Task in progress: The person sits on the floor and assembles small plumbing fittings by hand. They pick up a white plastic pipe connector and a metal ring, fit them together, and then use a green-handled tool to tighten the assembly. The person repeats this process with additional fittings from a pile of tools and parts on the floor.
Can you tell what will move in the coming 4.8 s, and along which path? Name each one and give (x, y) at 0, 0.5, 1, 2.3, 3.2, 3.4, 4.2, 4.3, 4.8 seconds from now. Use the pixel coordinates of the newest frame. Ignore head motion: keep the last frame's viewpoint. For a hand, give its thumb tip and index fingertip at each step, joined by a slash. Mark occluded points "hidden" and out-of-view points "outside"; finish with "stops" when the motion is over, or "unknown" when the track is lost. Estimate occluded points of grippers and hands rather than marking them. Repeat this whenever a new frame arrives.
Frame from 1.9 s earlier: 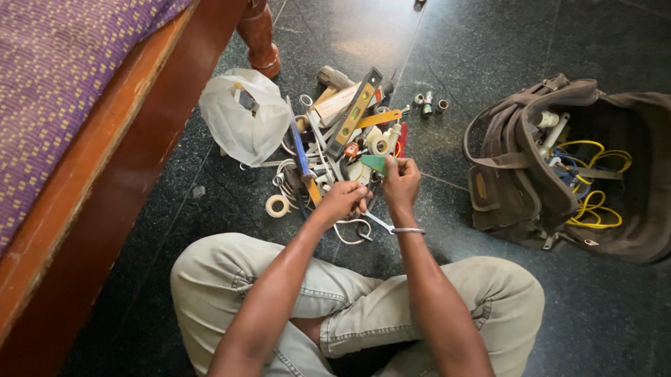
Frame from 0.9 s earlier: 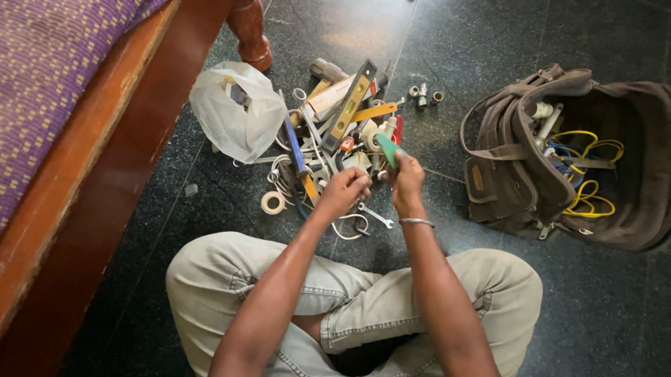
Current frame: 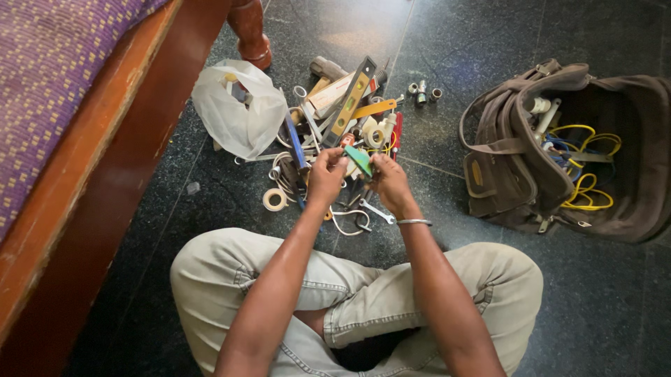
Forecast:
green plastic hex key holder: (359, 160) (357, 164) (348, 165) (355, 169) (360, 174) stops
dark metal hex key: (353, 160) (369, 152) (386, 144) (384, 163) (389, 166) (389, 167) (380, 176) (380, 176) (375, 179)
left hand: (347, 159)/(344, 153) (356, 162)/(352, 157) (353, 159)/(348, 158) (350, 167)/(359, 164) (357, 166)/(369, 160) (358, 162)/(370, 158) (361, 160)/(369, 170) (363, 162)/(370, 172) (361, 164)/(365, 174)
right hand: (378, 155)/(372, 164) (371, 159)/(363, 165) (385, 152)/(379, 156) (394, 163)/(388, 157) (393, 166)/(387, 164) (394, 169)/(387, 166) (386, 181)/(377, 174) stops

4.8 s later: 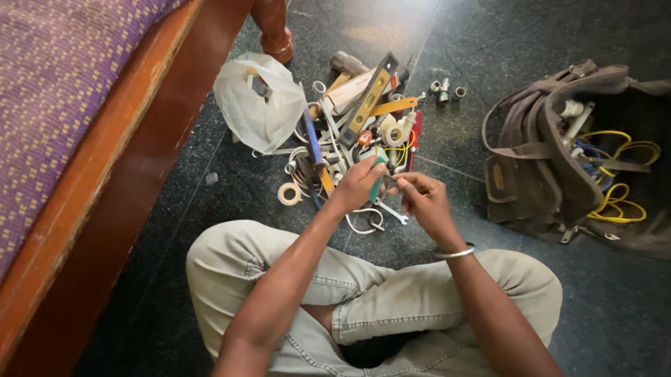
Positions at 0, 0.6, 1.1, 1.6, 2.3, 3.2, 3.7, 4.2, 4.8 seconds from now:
green plastic hex key holder: (376, 179) (374, 187) (370, 194) (379, 187) (388, 173) (380, 180) (381, 180) (382, 177) (394, 158)
dark metal hex key: (394, 180) (391, 187) (390, 194) (399, 188) (408, 174) (406, 179) (402, 181) (403, 180) (413, 165)
left hand: (381, 165)/(384, 175) (381, 173)/(381, 181) (379, 179)/(374, 185) (384, 172)/(385, 180) (389, 165)/(393, 163) (383, 177)/(382, 172) (386, 166)/(389, 166) (391, 167)/(391, 164) (341, 192)/(329, 159)
right hand: (402, 181)/(395, 179) (390, 190)/(388, 188) (390, 205)/(391, 197) (397, 189)/(394, 192) (409, 174)/(411, 175) (407, 181)/(415, 178) (402, 186)/(403, 183) (402, 187)/(404, 181) (418, 167)/(411, 164)

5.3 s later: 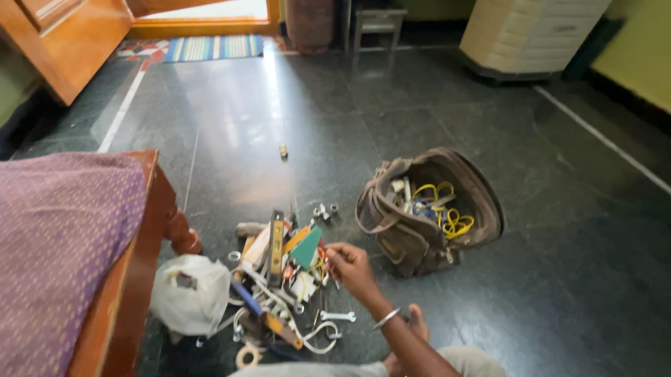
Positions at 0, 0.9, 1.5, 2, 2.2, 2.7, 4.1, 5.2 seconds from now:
green plastic hex key holder: (307, 248) (310, 348) outside (315, 358) (313, 326) (296, 319) (292, 309) (301, 311)
dark metal hex key: (326, 249) (336, 345) outside (340, 355) (340, 312) (319, 305) (311, 304) (315, 312)
brown canvas tool bag: (433, 210) (433, 210) (433, 210) (433, 210) (433, 210) (431, 198) (441, 234) (441, 234)
left hand: (229, 368)/(207, 354) outside outside (317, 354)/(320, 344) (313, 323)/(318, 317) (294, 313)/(299, 309) (295, 304)/(300, 300) (306, 306)/(308, 313)
right hand: (330, 253)/(324, 253) (341, 351)/(335, 347) outside (341, 354)/(335, 354) (372, 304)/(366, 276) (453, 233)/(452, 227) (318, 308)/(320, 305) (316, 315)/(328, 323)

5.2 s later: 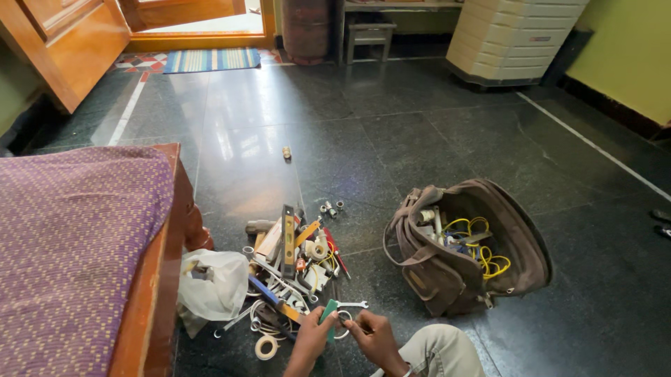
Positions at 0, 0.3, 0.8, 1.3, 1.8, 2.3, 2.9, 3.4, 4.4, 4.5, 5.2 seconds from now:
green plastic hex key holder: (329, 318) (328, 323) (331, 323) (330, 335) (327, 334) (327, 336) (328, 336) (331, 340) (326, 335) (327, 335) (333, 338)
dark metal hex key: (346, 319) (345, 320) (347, 327) (344, 334) (341, 327) (341, 332) (342, 330) (344, 333) (341, 337) stops
right hand: (347, 323)/(359, 331) (347, 322)/(350, 335) (352, 325)/(356, 339) (346, 337)/(351, 348) (343, 330)/(345, 335) (345, 334)/(347, 331) (345, 334)/(350, 331) (352, 328)/(352, 346) (345, 337)/(346, 336) (345, 337)/(347, 337) (348, 330)/(350, 347)

